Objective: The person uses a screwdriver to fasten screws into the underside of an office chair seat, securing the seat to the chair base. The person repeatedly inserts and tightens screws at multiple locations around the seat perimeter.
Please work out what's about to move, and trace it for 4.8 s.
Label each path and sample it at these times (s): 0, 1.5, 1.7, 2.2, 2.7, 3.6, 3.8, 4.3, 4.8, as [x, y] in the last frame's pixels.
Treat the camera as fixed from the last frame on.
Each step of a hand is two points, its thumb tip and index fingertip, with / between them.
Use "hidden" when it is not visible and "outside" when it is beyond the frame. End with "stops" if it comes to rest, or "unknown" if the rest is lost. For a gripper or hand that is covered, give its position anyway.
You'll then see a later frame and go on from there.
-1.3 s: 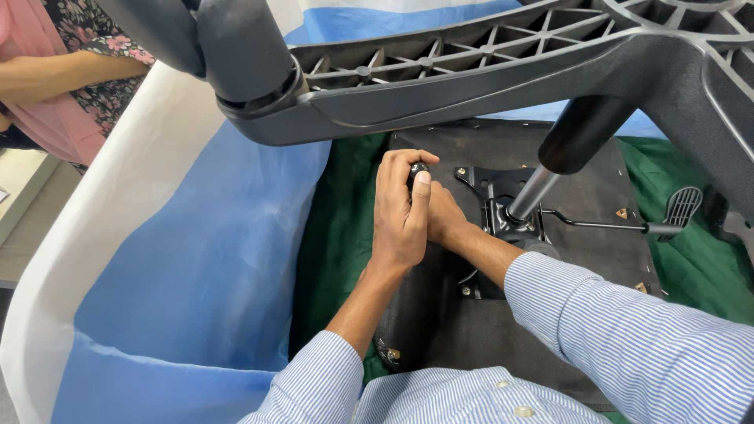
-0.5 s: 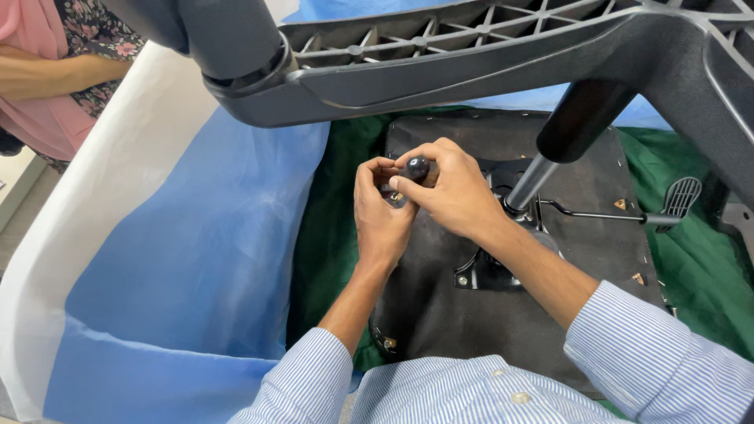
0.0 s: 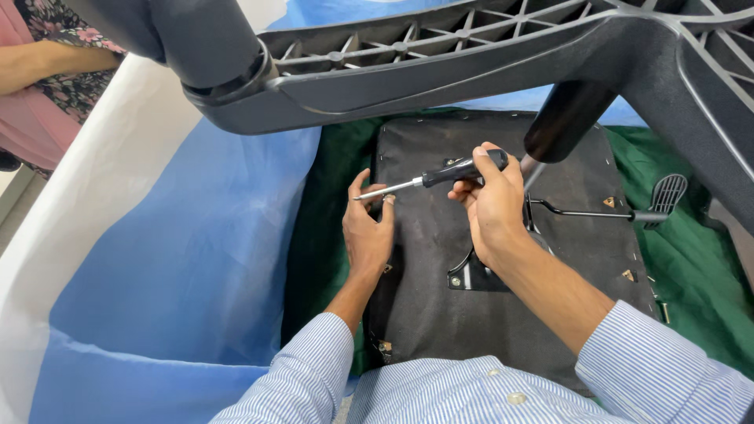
black-handled screwdriver: [442, 175] [470, 119] [436, 155] [421, 177] [414, 180] [374, 169] [390, 170] stops
left hand: [390, 201]/[367, 174] [385, 210]/[380, 201] stops
right hand: [482, 150]/[480, 147] [463, 126]/[452, 144] [459, 143]/[443, 158] [428, 165]/[437, 152] [416, 176]/[424, 162] [382, 184]/[369, 170] [387, 152]/[400, 153] [405, 173]/[388, 168] [389, 167]/[390, 151]

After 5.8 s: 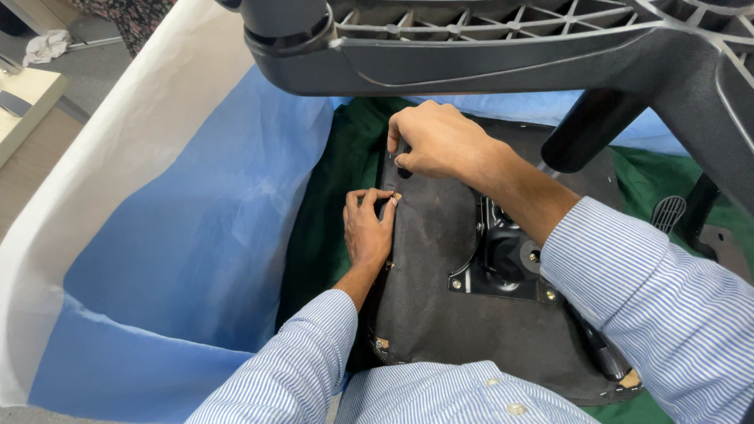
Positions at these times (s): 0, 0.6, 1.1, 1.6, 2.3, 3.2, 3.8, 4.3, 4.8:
left hand: [395, 203]/[388, 200] [395, 203]/[389, 200] [397, 201]/[390, 199] [398, 192]/[393, 173] [404, 178]/[396, 176] [396, 196]/[391, 190] [402, 196]/[386, 194] [401, 196]/[392, 191] [397, 200]/[390, 194]
right hand: [406, 163]/[400, 149] [410, 164]/[404, 158] [406, 160]/[401, 150] [406, 170]/[398, 144] [390, 147]/[407, 139] [415, 157]/[428, 154] [418, 156]/[392, 135] [409, 158]/[402, 149] [408, 153]/[417, 150]

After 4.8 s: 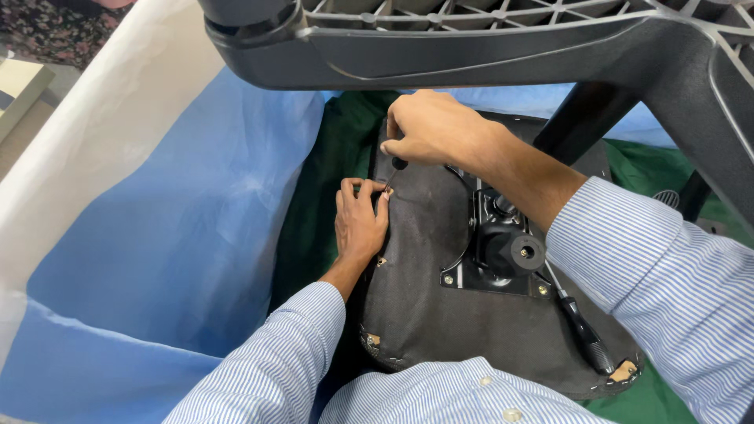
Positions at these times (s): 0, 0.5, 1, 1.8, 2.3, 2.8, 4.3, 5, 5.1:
right hand: [395, 148]/[404, 144] [391, 152]/[386, 138] [384, 151]/[395, 137] [410, 134]/[433, 145] [403, 136]/[418, 139] [405, 141]/[412, 148] [403, 154]/[391, 141] [415, 158]/[421, 151] [399, 149]/[412, 147]

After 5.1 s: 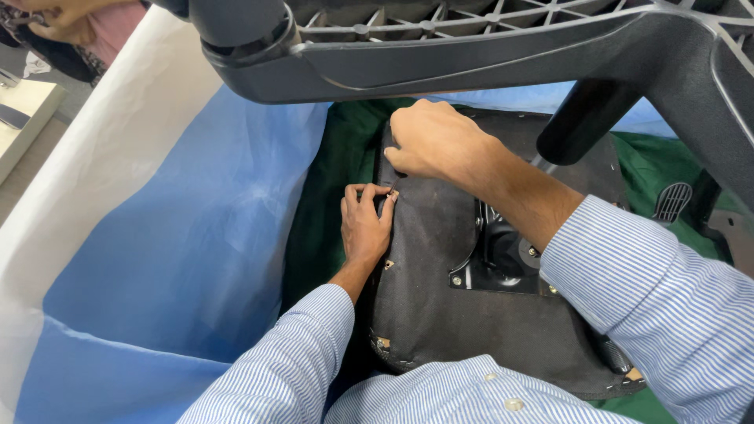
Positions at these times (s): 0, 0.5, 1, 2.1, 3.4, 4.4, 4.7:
right hand: [405, 154]/[418, 152] [420, 160]/[397, 152] [395, 143]/[399, 116] [408, 159]/[400, 139] [411, 160]/[400, 144] [395, 164]/[421, 155] [403, 154]/[400, 150]

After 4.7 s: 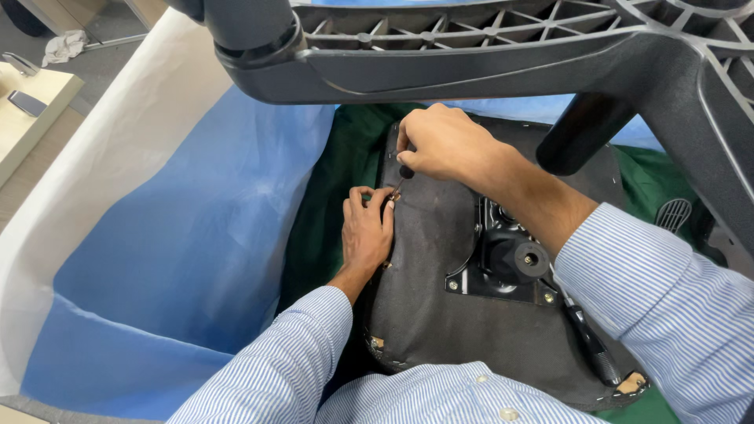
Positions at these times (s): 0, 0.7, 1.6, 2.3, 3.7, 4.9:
right hand: [410, 157]/[407, 152] [425, 166]/[404, 163] [408, 176]/[401, 150] [409, 170]/[400, 150] [418, 164]/[396, 158] [390, 157]/[391, 134]

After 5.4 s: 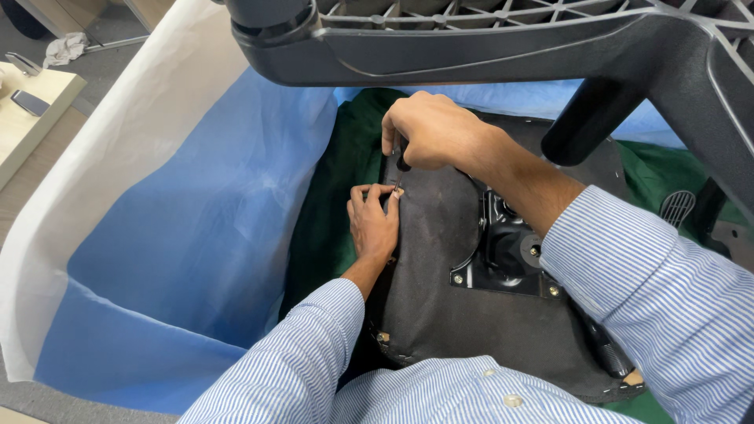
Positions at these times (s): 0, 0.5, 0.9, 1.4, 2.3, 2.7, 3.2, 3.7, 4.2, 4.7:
right hand: [427, 154]/[396, 150] [402, 137]/[431, 149] [407, 157]/[403, 143] [421, 163]/[400, 146] [402, 158]/[385, 137] [388, 152]/[404, 130] [412, 157]/[387, 148] [397, 132]/[418, 131] [408, 155]/[382, 150] [391, 139]/[399, 131]

